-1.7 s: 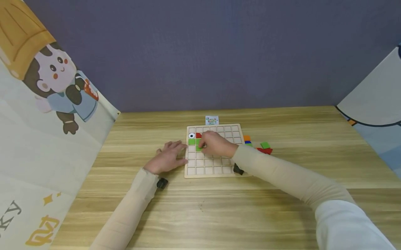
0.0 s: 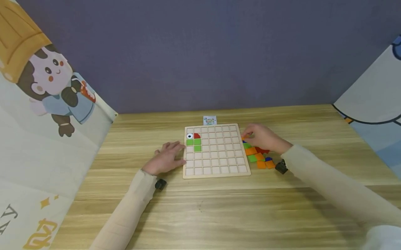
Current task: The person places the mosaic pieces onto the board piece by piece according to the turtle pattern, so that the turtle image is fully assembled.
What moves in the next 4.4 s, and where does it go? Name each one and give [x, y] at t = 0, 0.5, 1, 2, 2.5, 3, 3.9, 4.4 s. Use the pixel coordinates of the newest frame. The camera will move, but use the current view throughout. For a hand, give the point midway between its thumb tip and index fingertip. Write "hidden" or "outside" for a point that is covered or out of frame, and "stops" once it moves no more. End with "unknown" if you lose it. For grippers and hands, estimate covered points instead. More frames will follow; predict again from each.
red quarter-circle tile: [259, 149] [259, 149] [258, 149] [256, 148] [256, 148] [255, 146] [249, 144] [241, 144]
right hand: [246, 140] [257, 147] [260, 149] [256, 152] [257, 151] [257, 149] [252, 147] [243, 148]

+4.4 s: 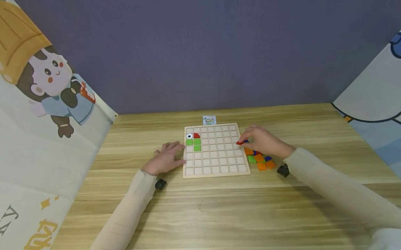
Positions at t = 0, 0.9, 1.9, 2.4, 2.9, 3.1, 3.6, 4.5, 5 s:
red quarter-circle tile: [240, 143] [227, 145] [216, 147] [211, 150] [208, 153] [206, 153] [202, 157] [196, 158] [197, 157]
right hand: [242, 147] [229, 148] [218, 150] [212, 153] [209, 156] [208, 157] [203, 160] [196, 160] [196, 155]

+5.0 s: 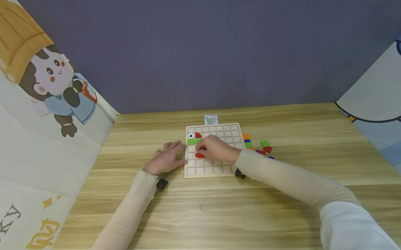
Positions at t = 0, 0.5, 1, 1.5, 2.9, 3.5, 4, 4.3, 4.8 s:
right hand: [198, 154] [201, 155] [202, 156] [201, 155] [215, 145] [227, 144] [243, 139] [248, 138] [256, 141]

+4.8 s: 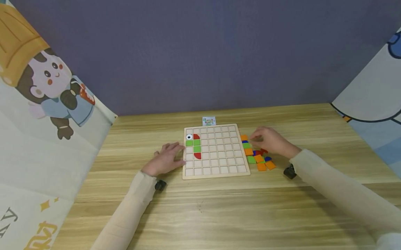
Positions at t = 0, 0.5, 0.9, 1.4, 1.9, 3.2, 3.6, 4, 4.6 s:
red quarter-circle tile: [264, 151] [264, 151] [263, 151] [264, 149] [267, 149] [264, 145] [259, 142] [254, 141] [248, 137]
right hand: [253, 143] [260, 147] [264, 150] [266, 153] [269, 153] [267, 149] [262, 145] [256, 144] [250, 142]

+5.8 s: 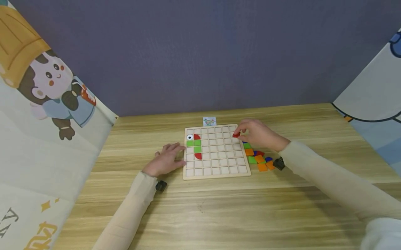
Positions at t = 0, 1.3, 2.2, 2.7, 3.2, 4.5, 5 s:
red quarter-circle tile: [236, 135] [212, 136] [204, 138] [203, 140] [203, 144] stops
right hand: [238, 139] [213, 139] [206, 141] [206, 141] [205, 145] [205, 146] [214, 143]

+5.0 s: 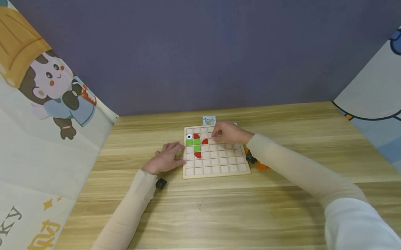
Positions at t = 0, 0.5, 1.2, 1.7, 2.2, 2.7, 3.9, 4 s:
orange square tile: hidden [248, 153] [248, 153] [248, 153] [248, 153] [248, 153] [235, 147] [232, 146]
right hand: [215, 140] [226, 141] [243, 144] [251, 148] [251, 153] [253, 156] [237, 149] [235, 149]

